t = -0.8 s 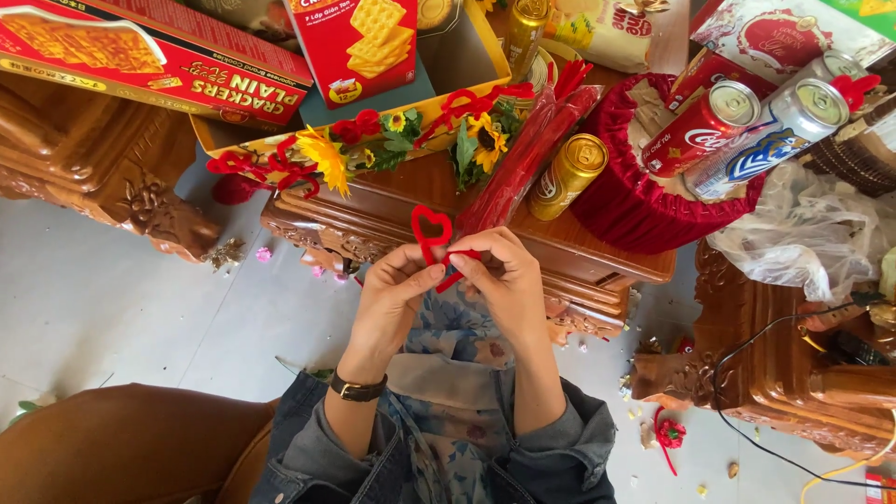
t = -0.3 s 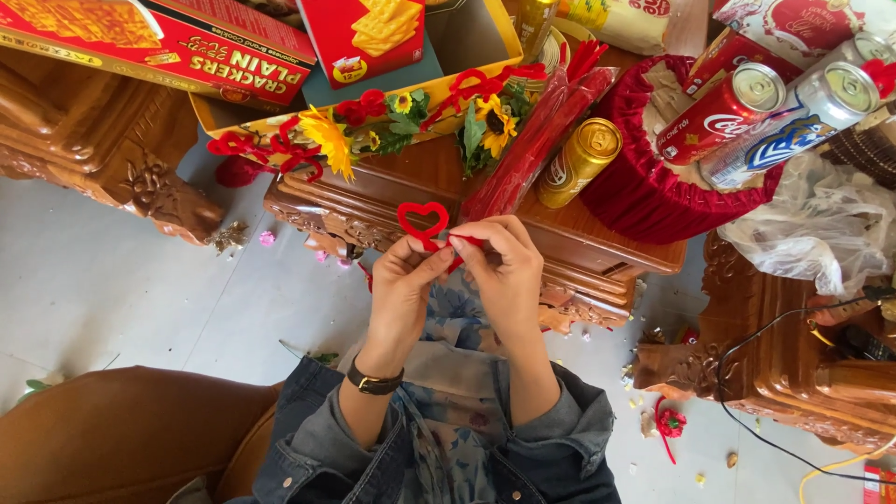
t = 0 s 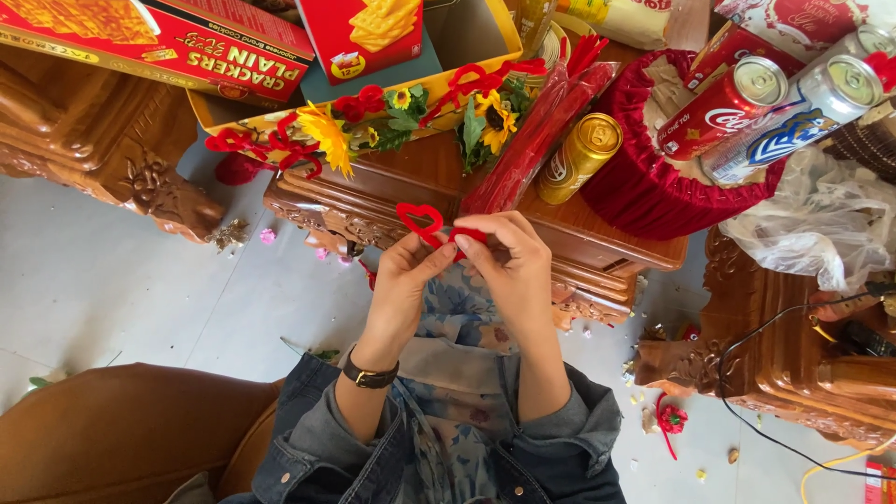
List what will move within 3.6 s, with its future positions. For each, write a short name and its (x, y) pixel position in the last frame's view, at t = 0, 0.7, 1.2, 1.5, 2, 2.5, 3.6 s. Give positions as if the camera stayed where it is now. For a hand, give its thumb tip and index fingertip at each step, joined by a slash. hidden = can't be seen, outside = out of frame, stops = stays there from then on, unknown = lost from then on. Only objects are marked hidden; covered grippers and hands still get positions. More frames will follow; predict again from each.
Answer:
left hand: (455, 244)/(453, 242) (454, 242)/(450, 237) (450, 247)/(445, 244) (453, 248)/(447, 244) (450, 245)/(442, 237) (446, 240)/(440, 222) (448, 239)/(452, 228)
right hand: (461, 236)/(462, 220) (464, 242)/(479, 225) (467, 244)/(478, 226) (466, 244)/(473, 238) (463, 248)/(461, 247) (453, 247)/(463, 243) (462, 233)/(462, 235)

